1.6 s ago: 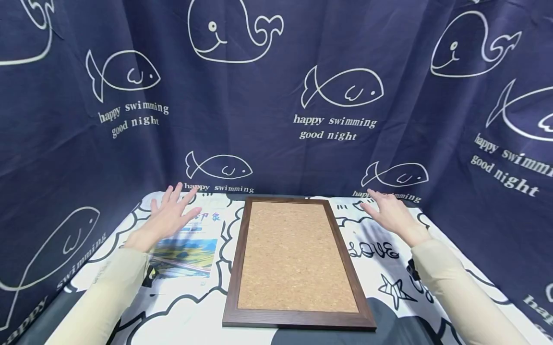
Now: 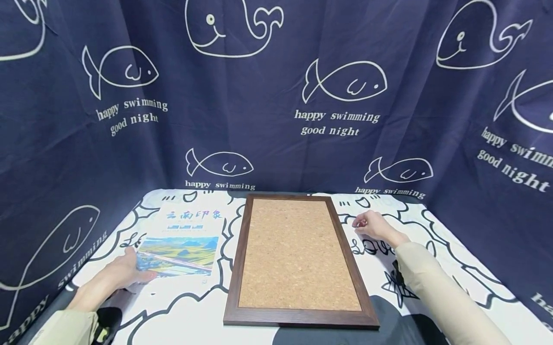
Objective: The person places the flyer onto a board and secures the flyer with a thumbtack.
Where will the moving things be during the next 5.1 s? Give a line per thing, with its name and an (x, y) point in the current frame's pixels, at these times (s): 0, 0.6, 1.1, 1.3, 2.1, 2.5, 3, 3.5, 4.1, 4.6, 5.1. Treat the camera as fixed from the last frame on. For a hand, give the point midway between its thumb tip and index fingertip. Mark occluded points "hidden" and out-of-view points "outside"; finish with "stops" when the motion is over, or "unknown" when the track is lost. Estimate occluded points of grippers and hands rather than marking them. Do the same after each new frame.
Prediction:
landscape picture flyer: (183, 242) (183, 242) (183, 242) (183, 242) (185, 220) (210, 211) (252, 215) (279, 230) (291, 242) stops
left hand: (146, 264) (145, 266) (146, 262) (146, 258) (151, 238) (179, 229) (225, 232) (254, 243) (266, 251) (271, 257) (258, 243)

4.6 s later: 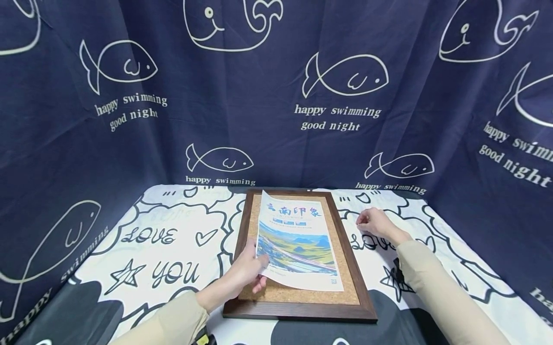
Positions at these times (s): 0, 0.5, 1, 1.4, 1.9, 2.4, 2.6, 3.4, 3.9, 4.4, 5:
small thumbtack: (358, 224) (357, 222) (338, 211) (312, 206) (293, 202) (290, 201) (290, 201) (290, 201) (290, 201) (290, 200) hidden
left hand: (271, 252) (258, 238) (265, 251) (271, 258) unknown
right hand: (364, 227) (363, 221) (345, 212) (319, 206) (298, 204) stops

